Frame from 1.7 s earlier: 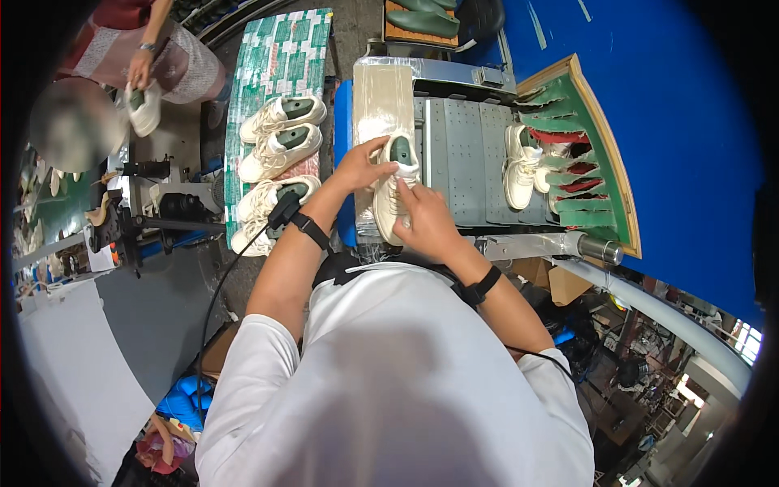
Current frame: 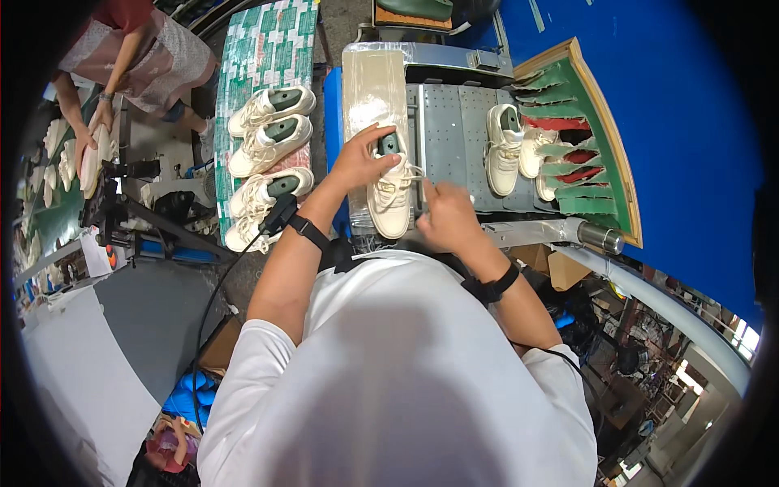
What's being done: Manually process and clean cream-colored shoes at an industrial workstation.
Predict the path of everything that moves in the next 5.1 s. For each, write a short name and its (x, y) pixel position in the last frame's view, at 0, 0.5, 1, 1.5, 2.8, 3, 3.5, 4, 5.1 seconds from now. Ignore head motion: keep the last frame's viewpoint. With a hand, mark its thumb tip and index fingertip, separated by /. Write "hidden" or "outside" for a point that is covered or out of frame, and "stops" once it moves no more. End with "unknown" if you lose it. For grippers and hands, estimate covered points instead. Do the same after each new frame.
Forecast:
cream sneaker with green last: (389, 185) (389, 184) (388, 176) (387, 185) (373, 61) (365, 61) stops
cream sneaker with green last: (504, 150) (504, 150) (504, 150) (504, 150) (504, 150) (502, 145) (446, 149) (389, 172) (390, 164)
lace hook tool with whitish handle: hidden hidden hidden hidden hidden hidden (468, 249) (424, 214) hidden
left hand: (400, 158)/(394, 128) (400, 161)/(395, 130) (401, 160)/(396, 128) (396, 163)/(394, 129) (403, 97)/(397, 56) (503, 164)/(480, 129) (443, 151)/(434, 138) (375, 179)/(365, 177) (396, 148)/(393, 119)
right hand: (427, 220)/(427, 187) (421, 223)/(412, 186) (397, 217)/(389, 187) (413, 233)/(406, 198) (439, 248)/(442, 228) (452, 257)/(454, 236) (462, 255)/(461, 237) (418, 222)/(418, 195) (370, 211)/(360, 185)

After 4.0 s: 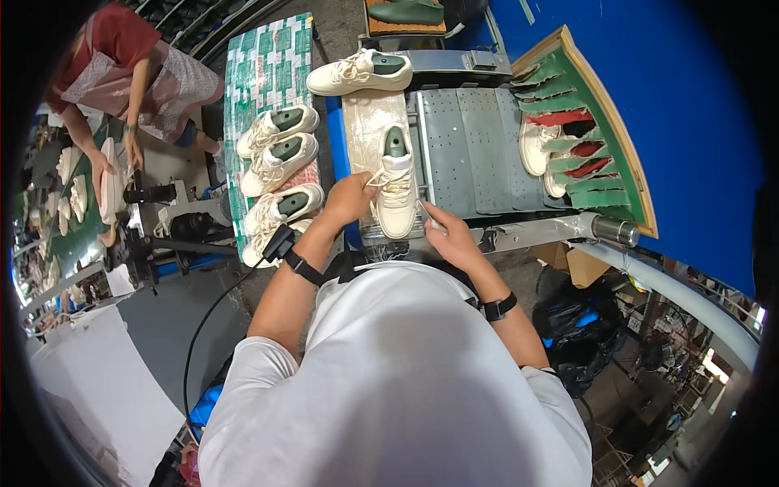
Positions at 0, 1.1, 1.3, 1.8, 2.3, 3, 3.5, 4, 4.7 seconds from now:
cream sneaker with green last: (394, 183) (396, 174) (397, 179) (398, 185) (396, 185) (396, 185) (393, 184) (380, 183) (371, 116)
lace hook tool with whitish handle: (432, 222) hidden hidden hidden (424, 214) (415, 210) (414, 212) (414, 214) hidden
left hand: (382, 190)/(373, 189) (400, 158)/(395, 130) (398, 160)/(393, 131) (402, 159)/(395, 129) (402, 158)/(394, 129) (406, 161)/(397, 132) (394, 164)/(390, 135) (355, 171)/(352, 158) (455, 146)/(450, 111)
right hand: (427, 230)/(426, 203) (377, 223)/(367, 198) (399, 229)/(387, 203) (440, 248)/(439, 212) (417, 228)/(416, 198) (416, 221)/(410, 193) (409, 227)/(409, 197) (413, 223)/(412, 204) (454, 255)/(452, 238)

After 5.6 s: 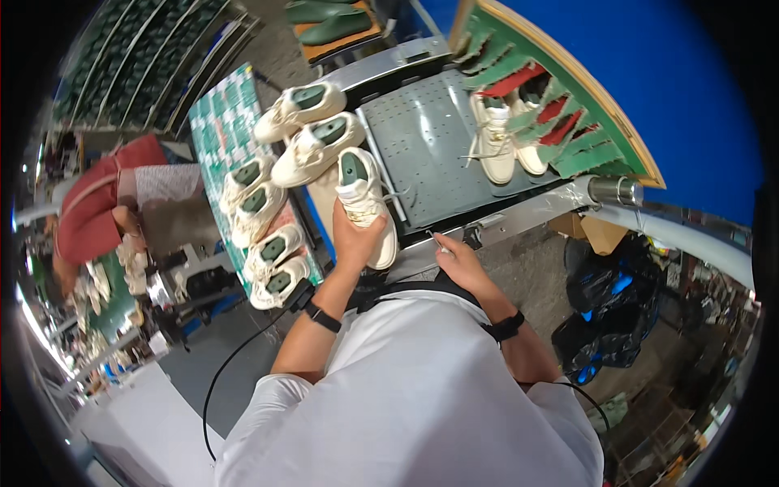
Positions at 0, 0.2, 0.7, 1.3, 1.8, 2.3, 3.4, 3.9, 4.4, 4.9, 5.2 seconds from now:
cream sneaker with green last: (365, 205) (354, 211) (355, 214) (348, 216) (356, 210) (358, 215) (357, 215) (355, 211) (354, 217) (353, 217) (361, 215)
lace hook tool with whitish handle: (439, 245) (418, 245) (408, 238) hidden hidden hidden hidden hidden hidden (393, 217) (396, 238)
left hand: (382, 215)/(356, 193) (361, 222)/(333, 203) (357, 204)/(352, 203) (285, 193)/(281, 189) (351, 189)/(341, 160) (356, 186)/(337, 163) (355, 185)/(338, 160) (358, 184)/(339, 160) (355, 190)/(342, 162) (323, 200)/(328, 189) (375, 209)/(338, 191)
right hand: (438, 255)/(436, 236) (413, 253)/(411, 234) (405, 248)/(403, 226) (377, 238)/(353, 209) (371, 273)/(354, 255) (394, 237)/(378, 202) (395, 249)/(380, 215) (369, 246)/(354, 216) (385, 251)/(371, 220) (384, 224)/(376, 190) (379, 220)/(375, 214)

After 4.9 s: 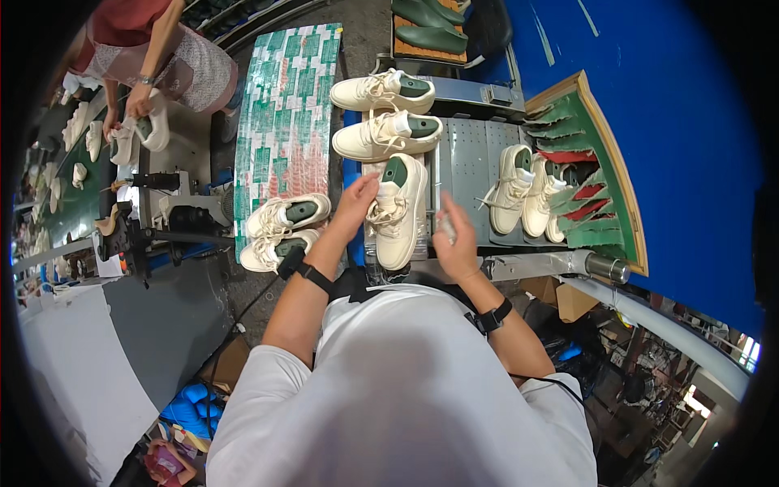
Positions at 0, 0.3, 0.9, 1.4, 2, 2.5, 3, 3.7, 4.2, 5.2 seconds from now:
cream sneaker with green last: (398, 211) (408, 212) (313, 183) (279, 137) stops
cream sneaker with green last: (511, 190) (511, 190) (511, 190) (511, 190) (513, 188) (405, 208) (407, 206) (401, 206) stops
lace hook tool with whitish handle: (447, 226) (428, 246) (451, 268) (448, 288) (478, 322) (451, 286) (444, 271) hidden hidden hidden
left hand: (379, 183)/(381, 175) (424, 213)/(392, 181) (295, 172)/(292, 155) (286, 140)/(283, 117) (520, 191)/(496, 170) (411, 209)/(389, 193) (394, 211)/(389, 213) (402, 189)/(394, 154) (407, 192)/(395, 160) (408, 189)/(393, 167)
right hand: (437, 229)/(440, 197) (421, 224)/(414, 217) (455, 252)/(443, 239) (445, 271)/(439, 261) (480, 303)/(470, 310) (451, 268)/(439, 269) (438, 249)/(431, 253) (406, 240)/(403, 203) (419, 243)/(417, 205) (420, 245)/(414, 207)

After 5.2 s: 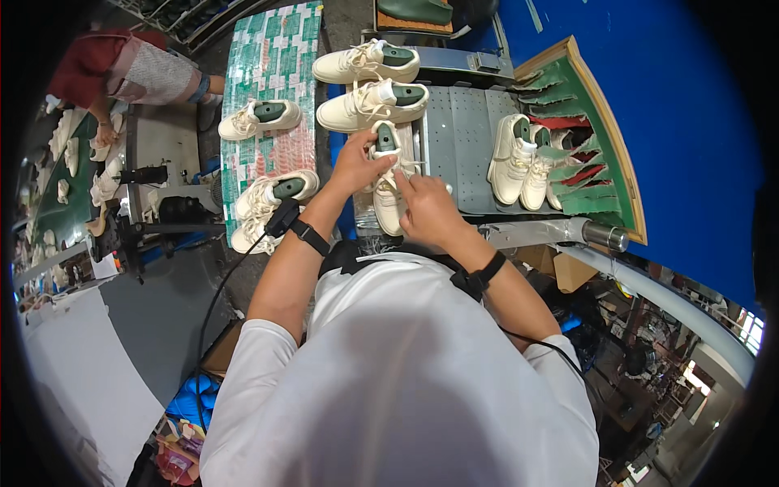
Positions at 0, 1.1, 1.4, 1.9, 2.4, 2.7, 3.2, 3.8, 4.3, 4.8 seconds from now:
cream sneaker with green last: (388, 178) (358, 177) (266, 140) (263, 155) stops
cream sneaker with green last: (510, 159) (510, 159) (510, 159) (510, 159) (485, 151) (439, 182) (399, 188) stops
lace hook tool with whitish handle: hidden (423, 221) (433, 257) (450, 278) (475, 296) (471, 269) (420, 222) (509, 213) (469, 217) (424, 221)
left hand: (394, 160)/(378, 139) (361, 176)/(346, 159) (277, 153)/(275, 124) (454, 176)/(443, 148) (485, 154)/(475, 141) (432, 178)/(426, 170) (361, 172)/(358, 164) (391, 163)/(401, 138) (405, 165)/(408, 132) (406, 165)/(407, 132)
right hand: (409, 214)/(401, 176) (415, 217)/(412, 195) (428, 241)/(421, 225) (447, 261)/(431, 262) (481, 280)/(465, 273) (478, 253)/(461, 243) (409, 229)/(415, 185) (517, 198)/(514, 185) (406, 222)/(401, 186) (413, 239)/(403, 206)

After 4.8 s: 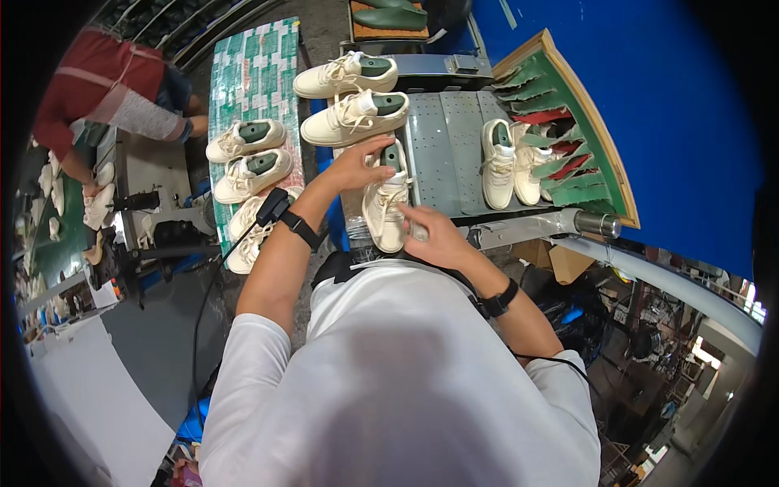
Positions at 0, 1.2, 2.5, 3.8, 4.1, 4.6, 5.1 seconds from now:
cream sneaker with green last: (387, 196) (391, 203) (390, 207) (261, 145) (250, 138) (258, 134) (258, 134)
cream sneaker with green last: (498, 164) (498, 164) (498, 164) (498, 164) (498, 164) (498, 164) (467, 169)
lace hook tool with whitish handle: (415, 228) hidden (424, 240) hidden hidden hidden (471, 287)
left hand: (392, 174)/(392, 141) (398, 177)/(391, 146) (392, 180)/(390, 147) (259, 159)/(258, 132) (254, 149)/(253, 120) (450, 185)/(436, 156) (462, 167)/(455, 158)
right hand: (406, 246)/(393, 215) (441, 248)/(435, 217) (423, 243)/(417, 211) (413, 229)/(410, 214) (414, 237)/(413, 221) (447, 245)/(439, 237) (473, 273)/(461, 267)

